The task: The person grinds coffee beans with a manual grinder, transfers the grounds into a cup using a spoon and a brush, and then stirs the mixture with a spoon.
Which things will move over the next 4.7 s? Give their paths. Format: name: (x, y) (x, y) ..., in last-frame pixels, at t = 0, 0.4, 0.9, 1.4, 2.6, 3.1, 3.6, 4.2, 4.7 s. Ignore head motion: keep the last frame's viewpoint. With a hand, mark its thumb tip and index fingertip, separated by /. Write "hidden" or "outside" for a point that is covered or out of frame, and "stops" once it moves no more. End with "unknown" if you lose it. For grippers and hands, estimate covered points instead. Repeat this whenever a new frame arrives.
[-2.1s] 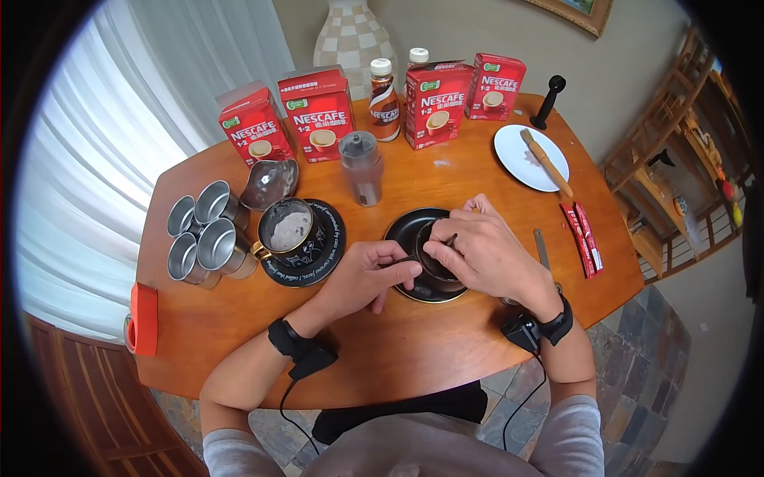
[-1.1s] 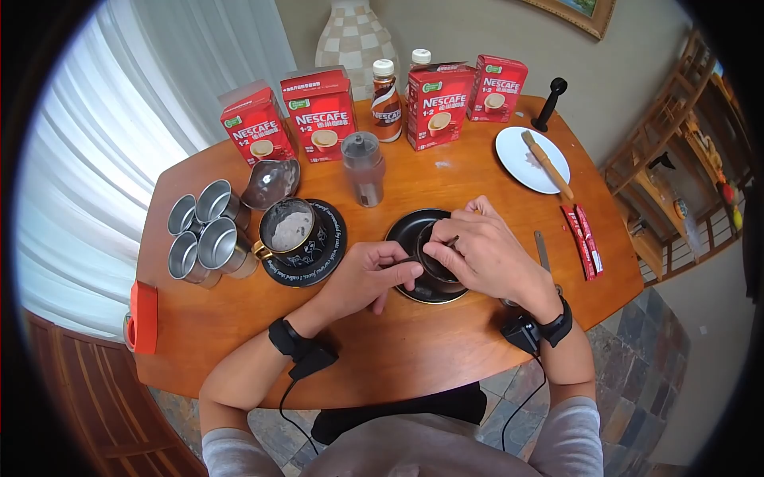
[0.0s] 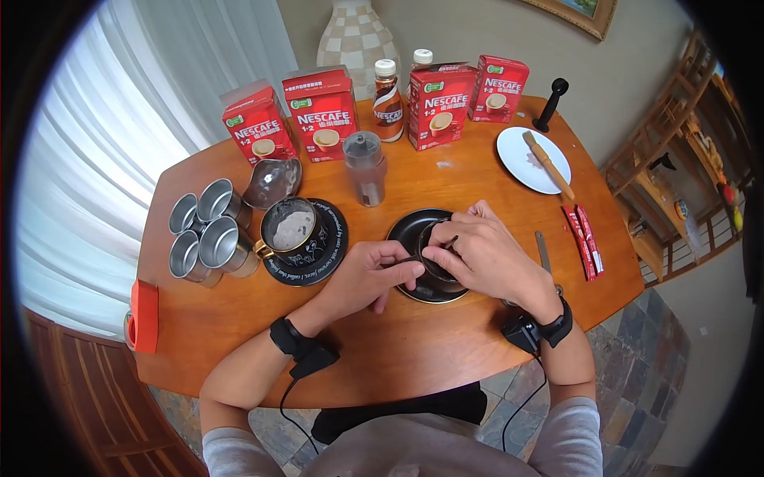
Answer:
right hand: (427, 255)/(437, 253) (428, 254)/(438, 254) (429, 255)/(438, 253) (428, 257)/(444, 257) (430, 247)/(437, 244) (431, 247)/(439, 242) stops

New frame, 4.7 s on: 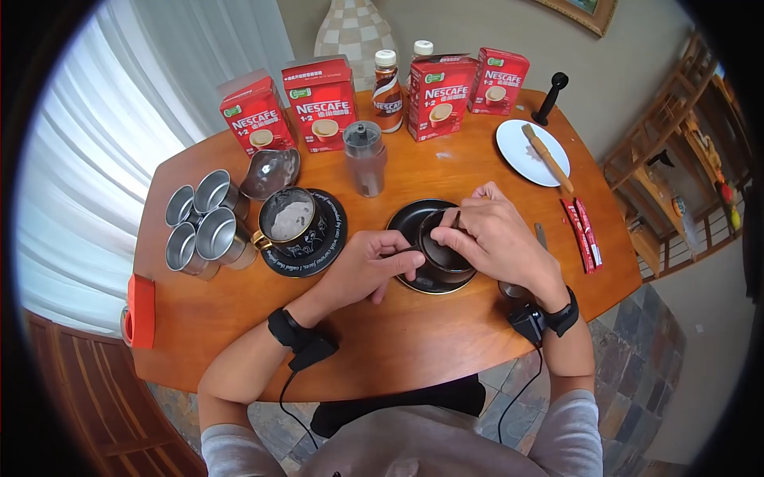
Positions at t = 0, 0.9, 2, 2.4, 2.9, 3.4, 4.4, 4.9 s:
small spoon with black handle: (455, 222) (465, 233) (464, 238) (456, 238) (454, 248) (456, 251) (467, 254) (463, 247)
right hand: (438, 237)/(448, 235) (448, 247)/(447, 241) (458, 245)/(465, 245) (461, 228)/(472, 234) (452, 241)/(458, 241) (442, 258)/(445, 251) (450, 259)/(452, 253) (448, 256)/(451, 247)

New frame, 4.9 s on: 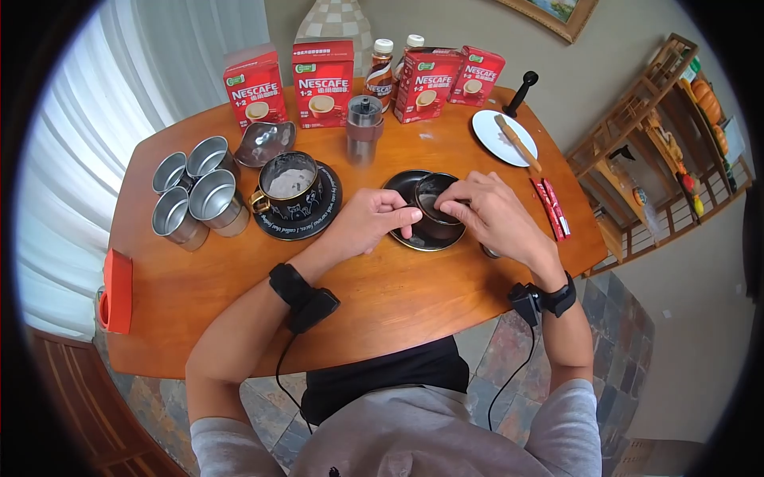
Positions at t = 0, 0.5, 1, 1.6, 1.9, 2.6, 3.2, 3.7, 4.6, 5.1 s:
small spoon with black handle: (457, 202) (466, 202) (465, 202) (464, 202) (472, 207) (455, 174) (446, 185) (438, 161) (436, 190) (428, 172)
left hand: (417, 213)/(408, 225) (414, 214)/(406, 225) (411, 223)/(405, 224) (412, 232)/(396, 230) (415, 227)/(400, 227) (413, 219)/(407, 226) (416, 214)/(408, 226) (415, 222)/(407, 227) stops
right hand: (445, 208)/(445, 204) (455, 208)/(455, 205) (451, 204)/(451, 200) (463, 213)/(458, 191) (466, 213)/(462, 198) (451, 183)/(454, 176) (447, 184)/(454, 180) (433, 168)/(440, 164) (443, 200)/(457, 195) (422, 167)/(427, 175)

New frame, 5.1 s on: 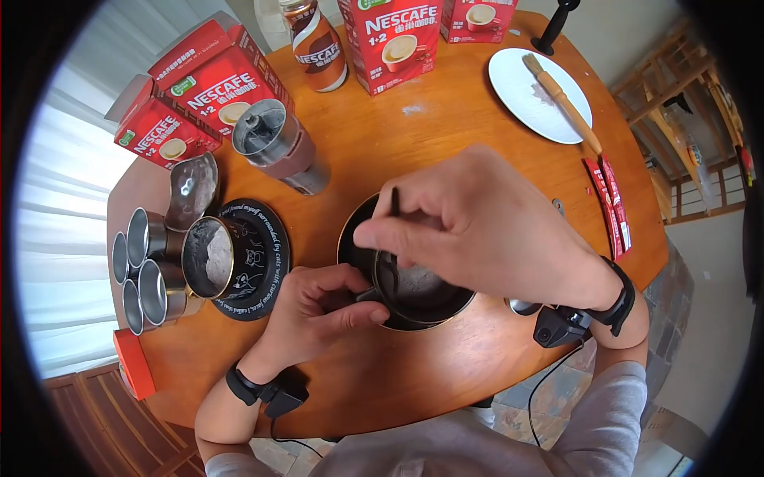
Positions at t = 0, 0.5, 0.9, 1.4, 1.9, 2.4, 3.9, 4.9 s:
small spoon with black handle: (393, 238) (411, 207) (428, 200) (436, 200) (278, 174) (199, 267) (383, 249) (417, 251)
right hand: (375, 238)/(396, 237) (393, 183)/(410, 206) (409, 169)/(423, 196) (421, 155)/(439, 185) (257, 61)/(282, 123) (198, 277)/(198, 265) (367, 211)/(392, 210) (410, 227)/(431, 231)

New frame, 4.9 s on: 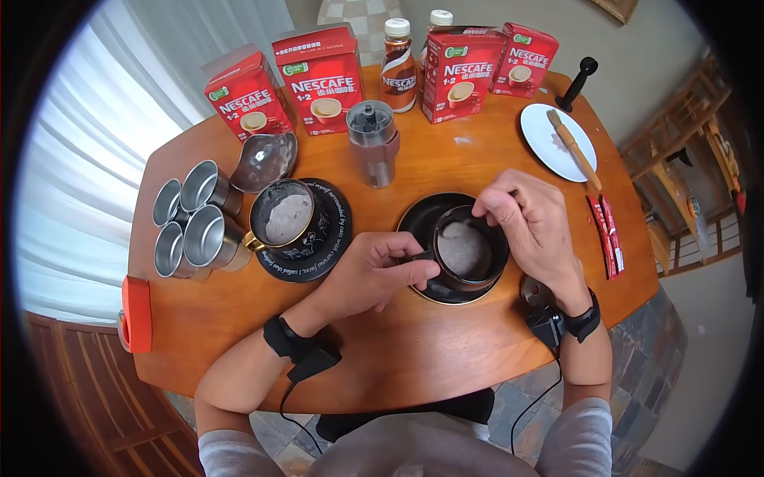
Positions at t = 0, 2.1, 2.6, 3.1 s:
right hand: (476, 198)/(483, 209) (463, 215)/(476, 212) (464, 215)/(477, 213) unknown

